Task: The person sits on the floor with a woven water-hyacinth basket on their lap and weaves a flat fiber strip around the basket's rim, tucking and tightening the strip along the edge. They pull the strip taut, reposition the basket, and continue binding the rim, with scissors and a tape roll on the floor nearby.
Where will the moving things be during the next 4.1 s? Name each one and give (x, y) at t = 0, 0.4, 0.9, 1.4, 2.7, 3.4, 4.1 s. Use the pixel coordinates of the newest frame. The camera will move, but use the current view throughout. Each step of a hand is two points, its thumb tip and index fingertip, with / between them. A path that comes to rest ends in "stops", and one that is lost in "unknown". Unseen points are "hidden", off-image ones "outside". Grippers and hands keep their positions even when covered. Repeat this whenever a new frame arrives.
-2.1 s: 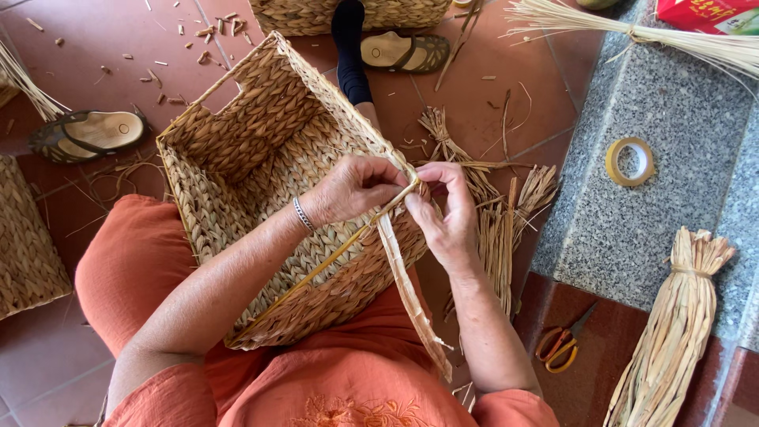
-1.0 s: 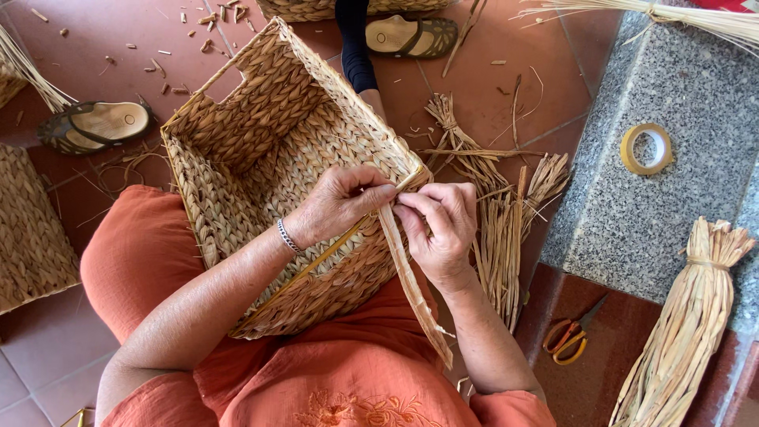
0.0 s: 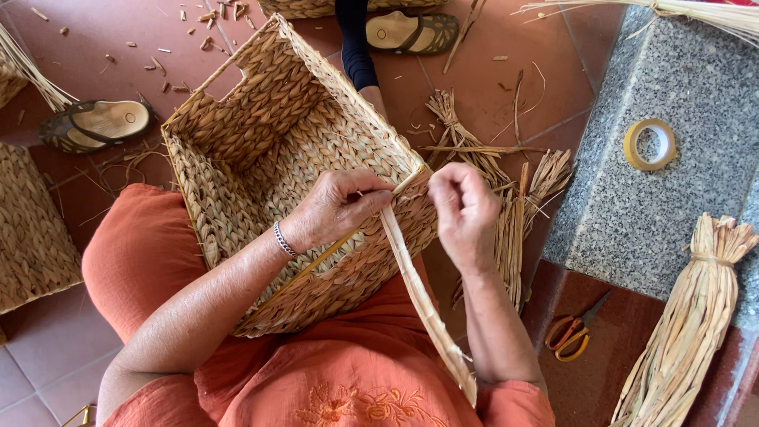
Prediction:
woven water-hyacinth basket: (296, 178) (276, 177) (277, 173) (294, 192) (285, 173) stops
flat fiber strip: (421, 297) (370, 262) (365, 254) (351, 262) (373, 231) (370, 231) (367, 224)
orange-handled scissors: (574, 331) (574, 331) (574, 331) (574, 331) (397, 227) (388, 221) (392, 232)
left hand: (384, 198)/(388, 191) (352, 192)/(361, 173) (338, 192)/(347, 174) (323, 199)/(324, 190) (351, 190)/(360, 177) (344, 204)/(357, 181) (345, 206)/(358, 181)
right hand: (429, 178)/(428, 183) (376, 194)/(382, 182) (414, 190)/(414, 191) (514, 313)/(518, 313) (404, 237)/(426, 200) (398, 223)/(410, 196) (399, 239)/(411, 209)

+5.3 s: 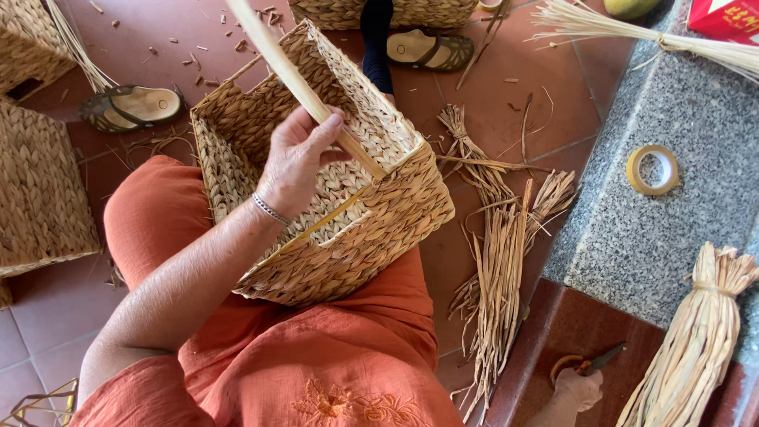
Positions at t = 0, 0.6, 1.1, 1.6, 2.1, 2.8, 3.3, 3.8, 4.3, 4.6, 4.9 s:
woven water-hyacinth basket: (320, 168) (318, 161) (303, 158) (301, 158) (300, 160) (298, 157) (296, 151) (296, 155) (302, 158) stops
flat fiber strip: (302, 93) (326, 131) (348, 130) (347, 138) (353, 143) (353, 142) (372, 169) (393, 259) (387, 259) (377, 271) (377, 268)
orange-handled scissors: (585, 365) (567, 366) stops
left hand: (336, 117)/(341, 115) (295, 118)/(291, 103) (340, 140)/(360, 155) (371, 183)/(368, 168) (375, 186)/(379, 171) (375, 176)/(381, 185) (365, 204)/(362, 138) (360, 211)/(370, 175) (361, 213)/(368, 179) (358, 216)/(362, 184) (358, 208)/(359, 183)
right hand: (585, 355)/(605, 359) (481, 227)/(508, 209) (385, 192)/(435, 138) (383, 195)/(426, 146) (379, 195)/(418, 156) (373, 200)/(379, 199) (391, 245)/(395, 242) (419, 336)/(425, 333) (400, 265)/(401, 260) (373, 255)/(379, 268) (371, 254)/(380, 269)

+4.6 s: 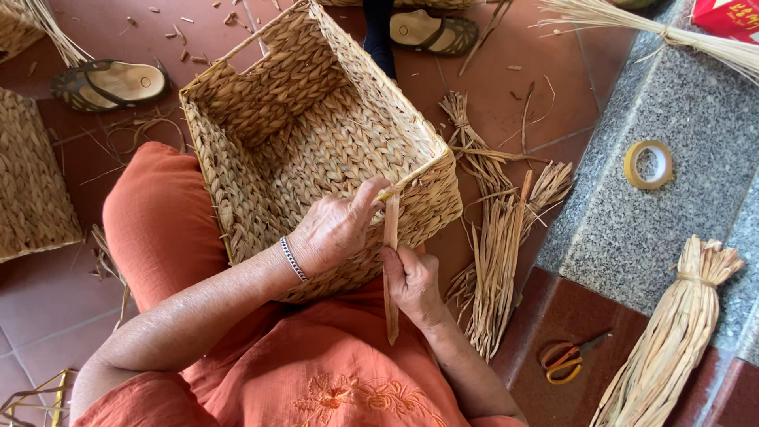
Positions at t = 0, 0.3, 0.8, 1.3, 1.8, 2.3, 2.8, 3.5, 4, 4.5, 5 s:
flat fiber strip: (390, 267) (390, 264) (395, 281) (304, 145) (317, 134) (339, 143) (359, 154) (352, 162) (360, 170) (387, 191) (391, 254)
left hand: (373, 212)/(378, 180) (373, 204)/(375, 178) (387, 221)/(394, 198) (332, 160)/(347, 171) (313, 142)/(306, 94) (328, 129)/(357, 153) (387, 188)/(386, 169) (384, 189)/(388, 173) (377, 190)/(387, 179) (369, 214)/(370, 146) (370, 211)/(390, 183)
right hand: (385, 250)/(390, 263) (383, 249)/(391, 264) (404, 282)/(411, 293) (385, 188)/(406, 158) (397, 193)/(419, 155) (400, 196)/(414, 163) (393, 197)/(413, 164) (391, 196)/(423, 162) (395, 206)/(400, 213) (412, 242)/(414, 248) (403, 329)/(407, 330)

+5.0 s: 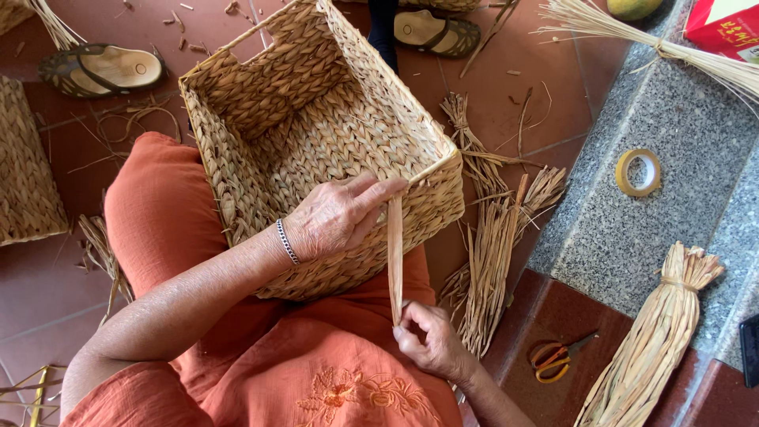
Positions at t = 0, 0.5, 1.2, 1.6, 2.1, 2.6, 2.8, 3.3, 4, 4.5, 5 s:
flat fiber strip: (395, 255) (394, 275) (375, 269) (322, 289) (311, 208) (365, 243) (361, 286) (312, 223) (328, 197) (367, 212) (375, 192)
left hand: (376, 212)/(398, 184) (357, 222)/(382, 181) (372, 218)/(370, 207) (367, 241)/(372, 208) (337, 228)/(323, 225) (339, 232)/(342, 204) (358, 259)/(372, 225) (331, 208)/(337, 203) (343, 212)/(327, 169) (372, 209)/(375, 198) (367, 205)/(373, 165)
right hand: (403, 329)/(407, 330) (404, 248)/(396, 254) (374, 258)/(383, 274) (345, 281)/(367, 287) (354, 239)/(356, 205) (364, 262)/(372, 270) (359, 277)/(372, 289) (375, 204)/(371, 189) (361, 197)/(375, 196) (373, 186)/(377, 183) (378, 177)/(380, 156)

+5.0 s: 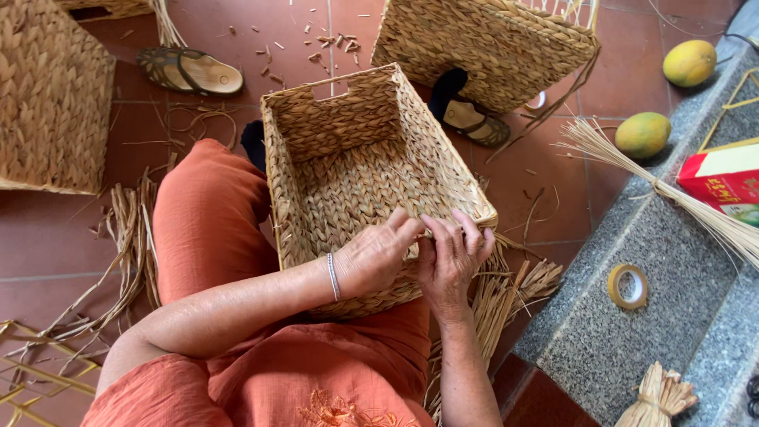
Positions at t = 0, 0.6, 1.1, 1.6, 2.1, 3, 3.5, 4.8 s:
flat fiber strip: (412, 247) (381, 243) (384, 254) (395, 254) (368, 257) (377, 263) (378, 262) (372, 252)
left hand: (400, 256)/(418, 223) (362, 234)/(376, 236) (375, 266)/(400, 243) (392, 267)/(404, 236) (355, 262)/(362, 257) (365, 270)/(387, 237) (387, 277)/(398, 248) (357, 249)/(361, 242)
right hand: (421, 234)/(426, 217) (414, 238)/(416, 226) (417, 239)/(419, 229) (415, 242)/(418, 230) (413, 242)/(415, 231) (415, 243)/(416, 233) (416, 245)/(417, 233) (360, 273)/(368, 268)

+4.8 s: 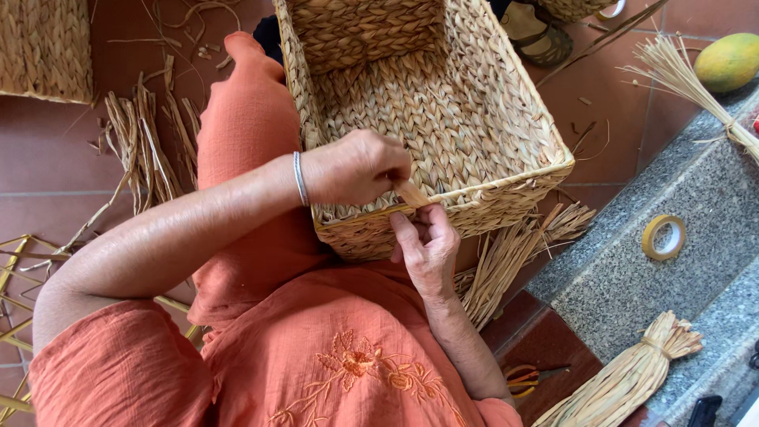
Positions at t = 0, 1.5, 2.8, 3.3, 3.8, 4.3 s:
woven water-hyacinth basket: (415, 119) (417, 117) (415, 119) (411, 133) (423, 130) (439, 107)
flat fiber strip: (409, 193) (410, 202) (392, 225) (381, 230) (417, 207) (464, 178)
left hand: (393, 189)/(398, 181) (395, 214)/(410, 204) (379, 224)/(370, 217) (369, 218)/(367, 215) (403, 198)/(405, 191) (438, 170)/(445, 150)
right hand: (395, 216)/(403, 210) (391, 220)/(403, 219) (384, 229)/(388, 244) (422, 239)/(426, 252) (468, 215)/(480, 197) (519, 178)/(516, 159)

